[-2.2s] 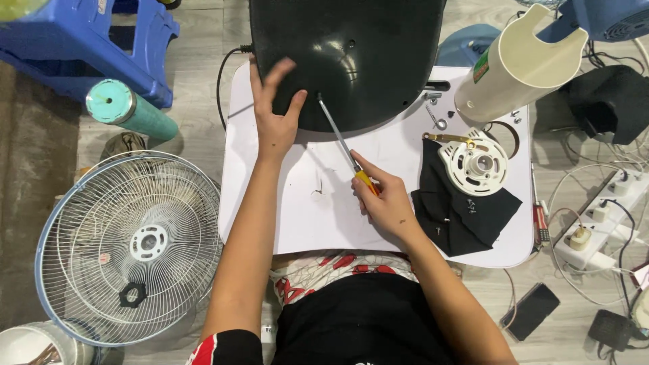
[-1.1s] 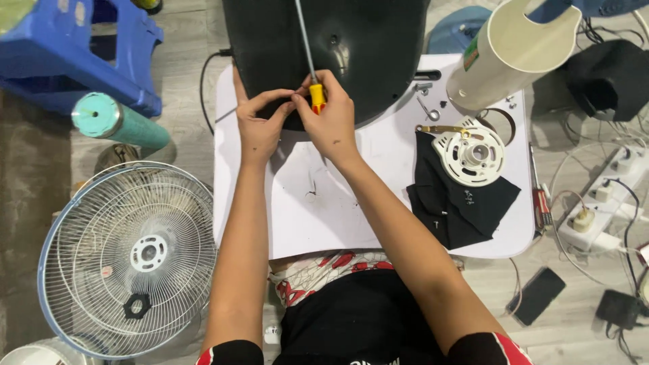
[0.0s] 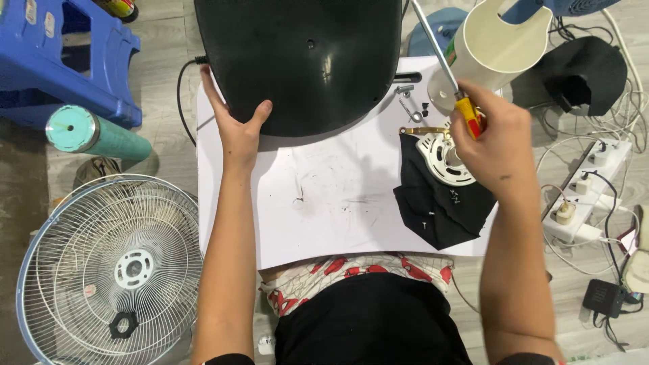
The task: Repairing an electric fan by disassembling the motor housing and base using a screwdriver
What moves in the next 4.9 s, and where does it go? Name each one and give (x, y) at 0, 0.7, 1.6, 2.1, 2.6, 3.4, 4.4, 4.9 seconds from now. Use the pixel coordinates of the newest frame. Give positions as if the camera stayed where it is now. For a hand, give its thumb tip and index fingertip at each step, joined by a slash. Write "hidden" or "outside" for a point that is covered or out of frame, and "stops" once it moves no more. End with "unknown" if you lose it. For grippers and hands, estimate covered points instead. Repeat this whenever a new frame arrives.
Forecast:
yellow and red screwdriver: (460, 98) outside outside (377, 56) (421, 21) (381, 30) (405, 26) (421, 54)
black fan base: (300, 59) (296, 55) (291, 56) (287, 54) (293, 56) (288, 52) (278, 67) (288, 68)
left hand: (271, 104)/(209, 67) (256, 90)/(207, 69) (257, 92)/(215, 66) (254, 93)/(214, 66) (264, 98)/(215, 68) (260, 99)/(216, 64) (205, 132)/(188, 129) outside
right hand: (458, 114)/(459, 80) (444, 36)/outside (436, 15)/(426, 15) (389, 58)/(376, 28) (414, 29)/(407, 15) (378, 40)/(377, 14) (355, 53)/(390, 29) (399, 69)/(415, 56)

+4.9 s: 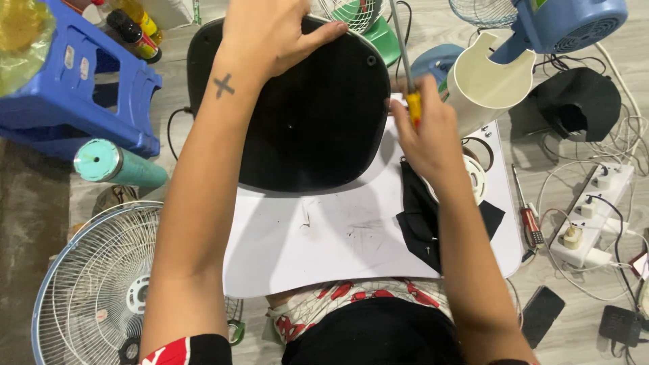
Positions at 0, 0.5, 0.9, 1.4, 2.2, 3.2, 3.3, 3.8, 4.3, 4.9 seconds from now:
yellow and red screwdriver: (412, 93) (438, 130) (438, 130) (430, 136) (417, 179) (437, 93) (424, 80) (416, 67) (443, 139) (439, 139)
black fan base: (292, 106) (315, 122) (317, 125) (316, 121) (327, 112) (322, 121) (323, 121) stops
small black rubber foot: (371, 61) (371, 61) (371, 61) (371, 61) (371, 61) (391, 69) (392, 70) (396, 64) hidden hidden
left hand: (343, 22)/(289, 24) (382, 41)/(313, 41) (383, 46)/(316, 49) (379, 35)/(319, 32) (381, 35)/(380, 11) (393, 68)/(388, 56) (391, 67)/(384, 59) (396, 54)/(379, 48) (389, 48)/(376, 37) (387, 47)/(376, 37)
right hand: (392, 105)/(407, 95) (452, 179)/(444, 132) (455, 178)/(451, 129) (436, 179)/(433, 131) (410, 192)/(411, 149) (401, 103)/(412, 73) (391, 89)/(399, 61) (396, 73)/(401, 56) (437, 147)/(440, 137) (409, 144)/(423, 133)

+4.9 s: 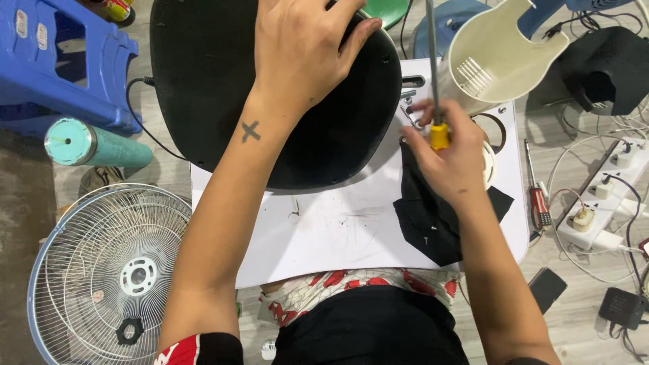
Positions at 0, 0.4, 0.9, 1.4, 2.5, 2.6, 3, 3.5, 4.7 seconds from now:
yellow and red screwdriver: (438, 126) (407, 108) (397, 80) (402, 213) (398, 195) (398, 194) (392, 193) (380, 194) (405, 184)
black fan base: (302, 114) (292, 119) (266, 94) (281, 93) stops
left hand: (375, 13)/outside (348, 28)/outside (199, 139)/(161, 122) (234, 141)/(202, 121) (237, 136)/(205, 119) (240, 136)/(208, 118) (241, 136)/(215, 119) (245, 133)/(218, 111) (244, 134)/(215, 110)
right hand: (404, 130)/(420, 118) (365, 126)/(399, 110) (363, 100)/(392, 82) (404, 236)/(395, 196) (399, 220)/(403, 229) (396, 219)/(395, 225) (384, 219)/(384, 227) (373, 233)/(361, 228) (412, 207)/(421, 185)

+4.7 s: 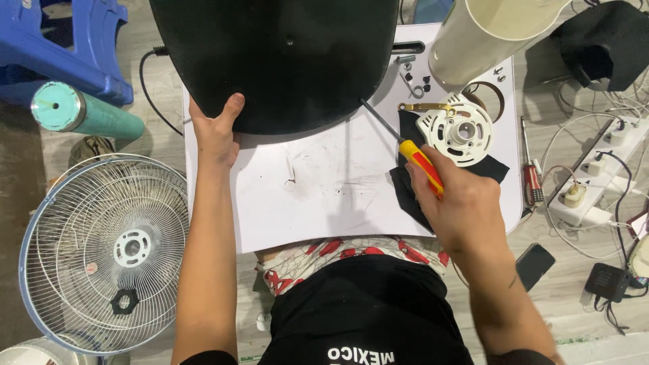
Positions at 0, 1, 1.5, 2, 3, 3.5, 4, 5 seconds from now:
yellow and red screwdriver: (406, 146) (394, 141) (403, 135) (403, 132) (417, 117) (410, 121) (423, 121) (417, 122)
black fan base: (280, 55) (281, 53) (283, 46) stops
right hand: (412, 170)/(422, 147) (414, 173)/(409, 133) (415, 169)/(410, 118) (444, 169)/(414, 126) (428, 140)/(448, 112) (426, 145)/(458, 122) (444, 144)/(478, 126) (438, 145)/(461, 137)

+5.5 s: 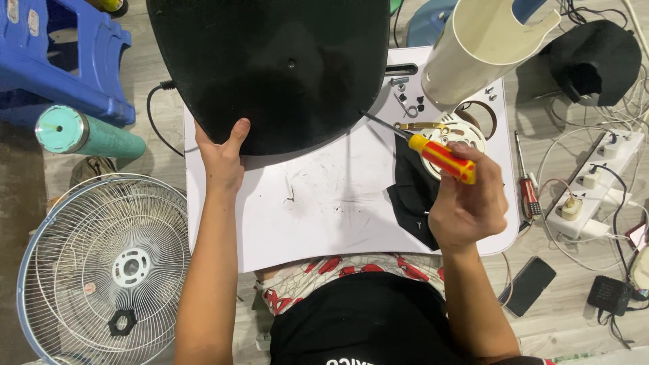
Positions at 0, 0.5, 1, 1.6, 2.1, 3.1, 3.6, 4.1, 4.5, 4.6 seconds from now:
yellow and red screwdriver: (415, 141) (409, 155) (413, 150) (411, 151) (403, 155) (355, 191) (276, 201) (239, 213) (241, 218) (235, 214)
black fan base: (276, 67) (278, 67) (279, 68) (280, 68) (278, 68) (291, 72) (297, 72) (293, 70) (296, 70) (299, 70)
left hand: (249, 121)/(218, 97) (249, 121)/(219, 97) (248, 121)/(219, 97) (240, 119)/(215, 96) (239, 121)/(211, 96) (229, 120)/(212, 95) stops
right hand: (438, 167)/(475, 150) (442, 176)/(450, 165) (426, 173)/(458, 159) (434, 174)/(472, 160) (415, 180)/(440, 177) (381, 229)/(399, 232) (291, 240)/(282, 259) (234, 288)/(221, 285) (219, 301)/(262, 285) (208, 302)/(248, 282)

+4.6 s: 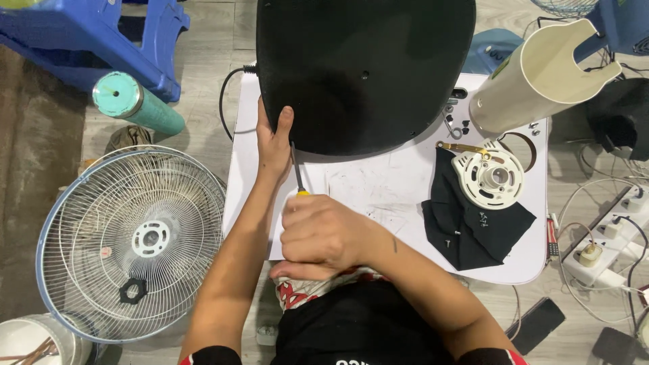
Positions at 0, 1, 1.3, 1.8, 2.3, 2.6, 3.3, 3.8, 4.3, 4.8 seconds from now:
right hand: (270, 271)/(303, 259) (304, 237)/(295, 235) (300, 225)/(311, 220) (293, 251)/(281, 254) (290, 241)/(271, 243) (291, 221)/(290, 212) (293, 226)/(288, 225) (303, 246)/(277, 244) (284, 252)/(298, 228) (292, 229)/(285, 237)

